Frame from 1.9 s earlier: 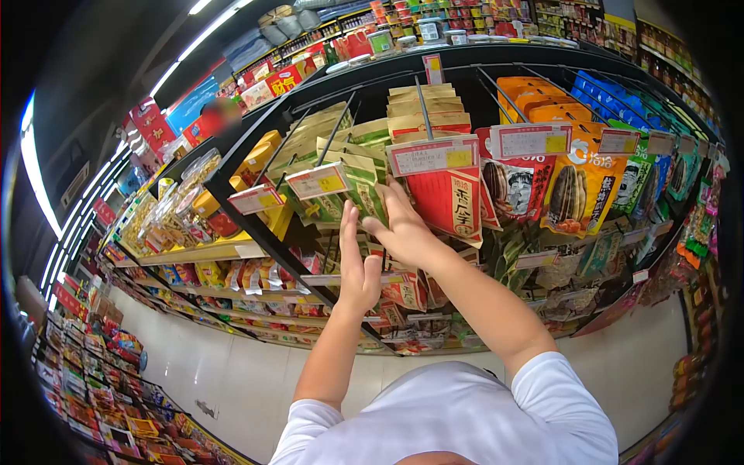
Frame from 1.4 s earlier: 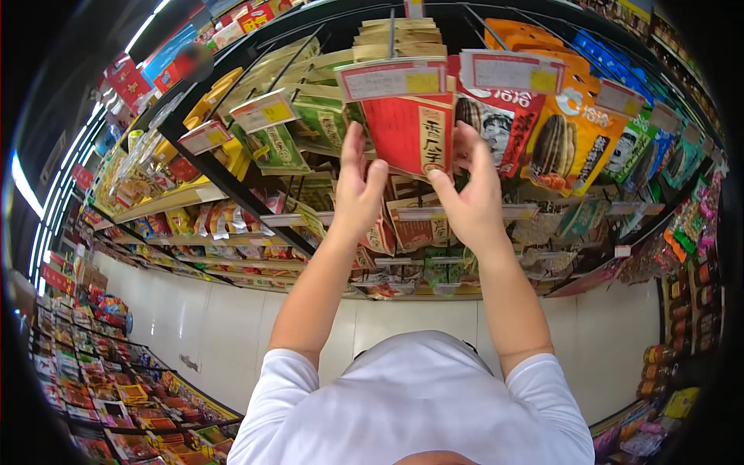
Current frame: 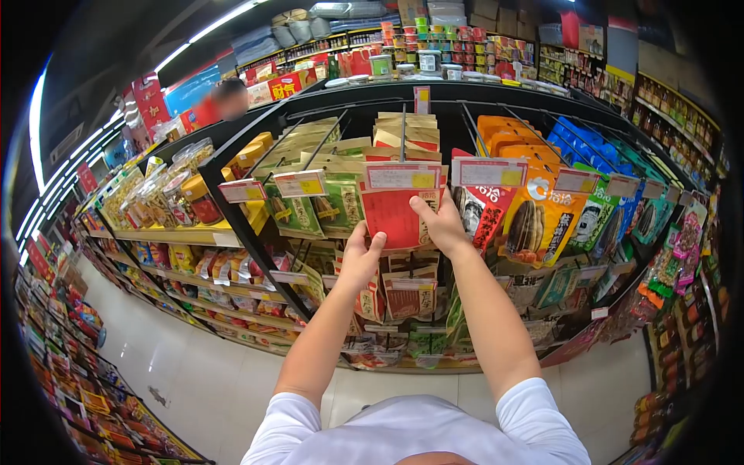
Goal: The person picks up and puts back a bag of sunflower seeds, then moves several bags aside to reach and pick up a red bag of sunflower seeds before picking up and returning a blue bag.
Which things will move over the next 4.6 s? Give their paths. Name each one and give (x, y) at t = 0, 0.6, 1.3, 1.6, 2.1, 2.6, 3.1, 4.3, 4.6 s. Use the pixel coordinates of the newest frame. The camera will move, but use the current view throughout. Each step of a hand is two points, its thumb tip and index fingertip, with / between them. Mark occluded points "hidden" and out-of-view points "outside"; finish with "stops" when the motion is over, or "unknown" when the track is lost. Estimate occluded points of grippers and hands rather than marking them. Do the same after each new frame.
red and tan paper bag of sunflower seeds: (399, 212) (405, 212) (395, 208) (421, 214) stops
red sunflower seed bag with cartoon face: (482, 206) (482, 206) (482, 206) (482, 208) (473, 247) (466, 264) (452, 291) (487, 275) (495, 271)
left hand: (384, 233)/(382, 221) (377, 238)/(377, 221) (368, 236)/(366, 216) (368, 255)/(360, 240) (452, 275)/(439, 250) (464, 299)/(458, 271) (456, 316)/(456, 290) (479, 302)/(475, 305) (483, 303)/(482, 304)
right hand: (411, 199)/(421, 179) (437, 187)/(433, 176) (459, 229)/(478, 210) (483, 219)/(507, 197) (499, 278)/(509, 244) (498, 298)/(505, 262) (548, 230)/(556, 212) (540, 288)/(534, 246) (505, 295)/(511, 253)

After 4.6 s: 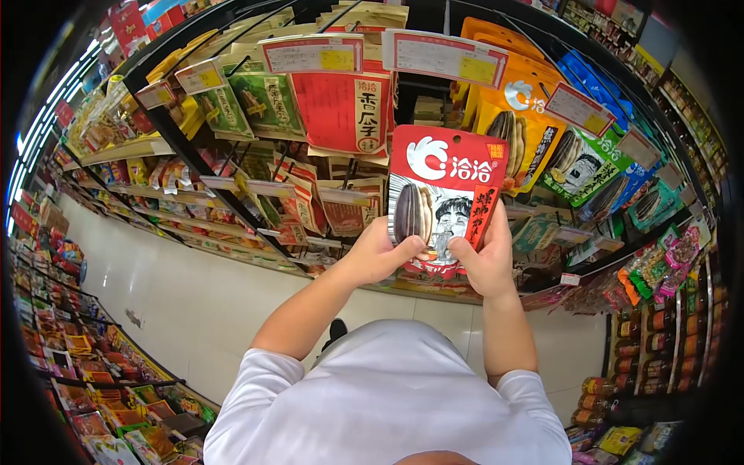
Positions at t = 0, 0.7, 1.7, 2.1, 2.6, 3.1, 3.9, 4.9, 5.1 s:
red sunflower seed bag with cartoon face: (444, 201) (471, 195) (448, 183) (446, 180) (448, 175) (449, 170) (438, 123) (435, 99) (439, 99)
red-edged price tag holder: (444, 58) (445, 60) (444, 68) (407, 62) (444, 58) (452, 40) (439, 43) (443, 57) (443, 57)
left hand: (423, 240)/(424, 239) (385, 66)/(404, 27) (389, 69)/(416, 33) (381, 65)/(407, 33) (378, 68)/(407, 23) (385, 34)/(404, 15) (389, 43)/(401, 27) (406, 81)/(418, 54) (442, 188)/(447, 170)
right hand: (452, 237)/(472, 182) (481, 230)/(503, 178) (485, 198)/(480, 162) (483, 194)/(474, 165) (483, 196)/(479, 162) (471, 200)/(482, 162) (468, 160)/(480, 134) (459, 149)/(473, 126) (467, 163)/(484, 136)

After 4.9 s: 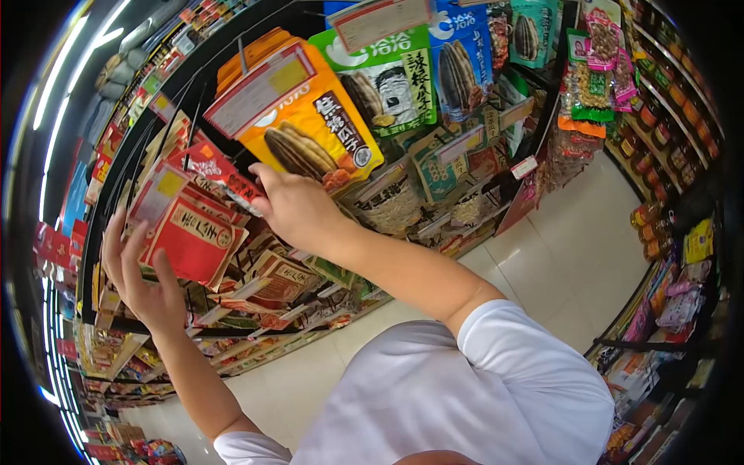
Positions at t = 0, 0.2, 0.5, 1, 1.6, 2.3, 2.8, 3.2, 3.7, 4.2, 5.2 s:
left hand: (151, 244)/(141, 221) (232, 275)/(224, 260) (276, 263)/(269, 230) (393, 315)/(398, 310) (433, 311)/(437, 308) (389, 325)/(396, 318) (334, 345)/(341, 338) (324, 356)/(331, 349) (329, 357)/(337, 351) (357, 343)/(363, 335) (369, 338)/(375, 327)
right hand: (262, 202)/(261, 170) (274, 207)/(269, 172) (296, 245)/(284, 215) (431, 301)/(425, 293) (466, 296)/(461, 284) (431, 312)/(424, 300) (360, 338)/(353, 327) (354, 351)/(347, 339) (361, 354)/(356, 343) (385, 342)/(378, 331) (398, 333)/(391, 321)

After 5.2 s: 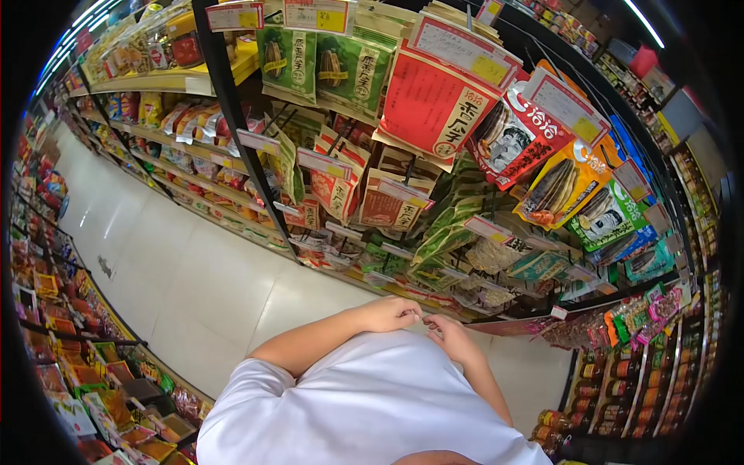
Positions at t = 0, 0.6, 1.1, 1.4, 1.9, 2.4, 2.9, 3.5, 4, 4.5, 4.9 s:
red sunflower seed bag with cartoon face: (514, 139) (514, 139) (514, 139) (514, 139) (514, 139) (514, 139) (514, 139) (514, 139) (514, 139) (514, 139) (539, 134)
bright green sunflower seed bag with cartoon face: (604, 217) (604, 217) (604, 217) (604, 217) (604, 217) (604, 217) (609, 204) (614, 192) (606, 194) stops
left hand: (416, 320)/(420, 315) (418, 325)/(421, 323) (437, 333)/(439, 333) (450, 336)/(450, 336) (474, 345)/(473, 345) (589, 295)/(607, 272) (608, 222)/(636, 203) (608, 219)/(634, 188) (606, 282)/(620, 270) (537, 230)/(559, 199) (533, 192)/(561, 152)
right hand: (428, 335)/(427, 321) (428, 344)/(430, 334) (448, 349)/(449, 339) (461, 350)/(460, 339) (483, 356)/(481, 347) (504, 360)/(501, 351) (512, 363)/(509, 353) (513, 359)/(513, 350) (509, 359)/(507, 349) (487, 348)/(485, 337) (473, 345)/(473, 334)

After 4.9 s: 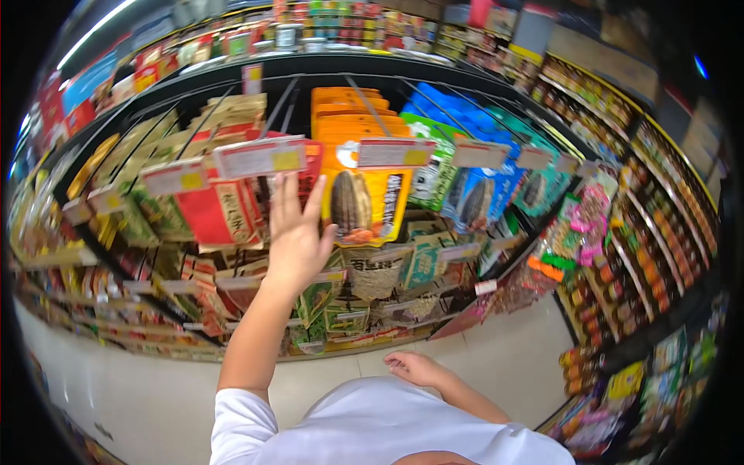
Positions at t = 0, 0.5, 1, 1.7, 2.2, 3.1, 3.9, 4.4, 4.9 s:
dark brown snack bag: (519, 185) (519, 185) (519, 185) (519, 185) (519, 185) (519, 185) (515, 176) (536, 182) (531, 185)
left hand: (326, 226)/(321, 178) (397, 330)/(408, 320) (450, 275)/(457, 240) (480, 207)/(470, 195) (470, 208)/(468, 195) (495, 325)/(497, 322) (385, 394)/(381, 393) (395, 382)/(391, 381) (398, 388)/(392, 388)
right hand: (392, 370)/(388, 359) (400, 380)/(397, 372) (442, 358)/(437, 351) (477, 355)/(471, 349) (475, 349)/(470, 342) (528, 279)/(529, 265) (506, 188)/(535, 173) (531, 201)/(545, 183) (538, 200)/(559, 182)

